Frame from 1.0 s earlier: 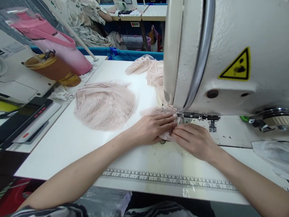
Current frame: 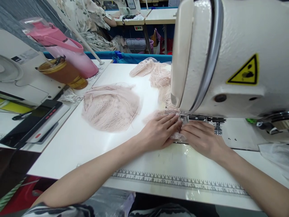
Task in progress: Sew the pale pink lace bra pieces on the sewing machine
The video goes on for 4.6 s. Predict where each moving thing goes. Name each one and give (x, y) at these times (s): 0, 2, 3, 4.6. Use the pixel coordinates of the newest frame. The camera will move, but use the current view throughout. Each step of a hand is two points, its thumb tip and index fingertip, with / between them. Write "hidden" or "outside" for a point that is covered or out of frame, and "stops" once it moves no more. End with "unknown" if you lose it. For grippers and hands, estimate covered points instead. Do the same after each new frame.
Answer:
pale pink lace bra piece: (166, 122) (165, 118) (166, 118) (165, 116)
left hand: (176, 136)/(181, 122) (172, 132)/(179, 125) (176, 135)/(180, 124) (176, 131)/(177, 127)
right hand: (188, 133)/(181, 134) (186, 131)/(180, 132) (188, 129)/(181, 130) (190, 128)/(183, 126)

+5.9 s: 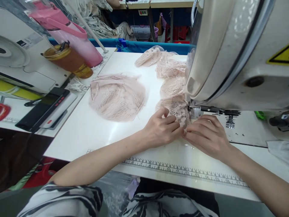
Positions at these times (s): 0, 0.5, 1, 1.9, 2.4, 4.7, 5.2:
pale pink lace bra piece: (174, 113) (174, 112) (173, 112) (174, 111) (173, 110) (170, 103) (170, 103)
left hand: (181, 125)/(172, 133) (182, 129)/(172, 136) (180, 134)/(188, 117) (179, 133)/(189, 120) (180, 132)/(189, 117) (179, 121)/(182, 118) (178, 122)/(186, 117)
right hand: (189, 132)/(188, 136) (188, 137)/(187, 137) (188, 136)/(182, 135) (186, 136)/(181, 136) (189, 133)/(184, 134) (193, 126)/(185, 125) unknown

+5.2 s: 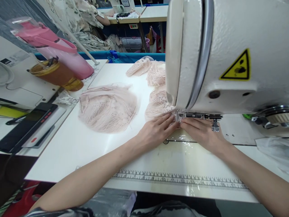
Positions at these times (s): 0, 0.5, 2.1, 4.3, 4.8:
pale pink lace bra piece: (108, 109) (108, 109) (108, 109) (40, 119) (133, 166)

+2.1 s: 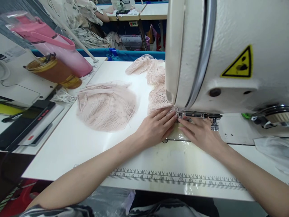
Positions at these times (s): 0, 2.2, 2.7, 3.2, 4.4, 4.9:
pale pink lace bra piece: (107, 107) (24, 120) (132, 174) (178, 154) (167, 144) (168, 142)

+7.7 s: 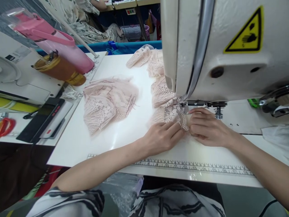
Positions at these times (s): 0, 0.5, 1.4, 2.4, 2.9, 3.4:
pale pink lace bra piece: (170, 118) (167, 117) (169, 118) (171, 117) (165, 114) (164, 113)
left hand: (180, 132)/(178, 135) (178, 130)/(176, 133) (182, 132)/(184, 117) (180, 129)/(185, 123) (173, 124)/(177, 120) (171, 122)/(176, 116)
right hand: (194, 128)/(196, 136) (190, 131)/(184, 132) (190, 126)/(184, 128) (192, 121)/(188, 120) (188, 125)/(180, 128) (188, 121)/(180, 123)

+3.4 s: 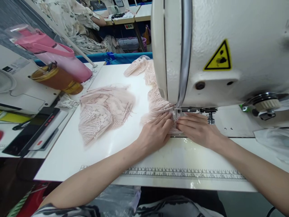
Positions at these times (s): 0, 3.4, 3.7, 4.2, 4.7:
pale pink lace bra piece: (161, 119) (163, 116) stops
left hand: (167, 128)/(172, 122) (174, 129)/(178, 117) (175, 129)/(179, 118) (174, 132)/(180, 121) (169, 129)/(175, 118)
right hand: (184, 126)/(177, 128) (184, 122)/(182, 123) (186, 121)/(183, 121) (187, 120)/(182, 117) (185, 123)/(178, 123)

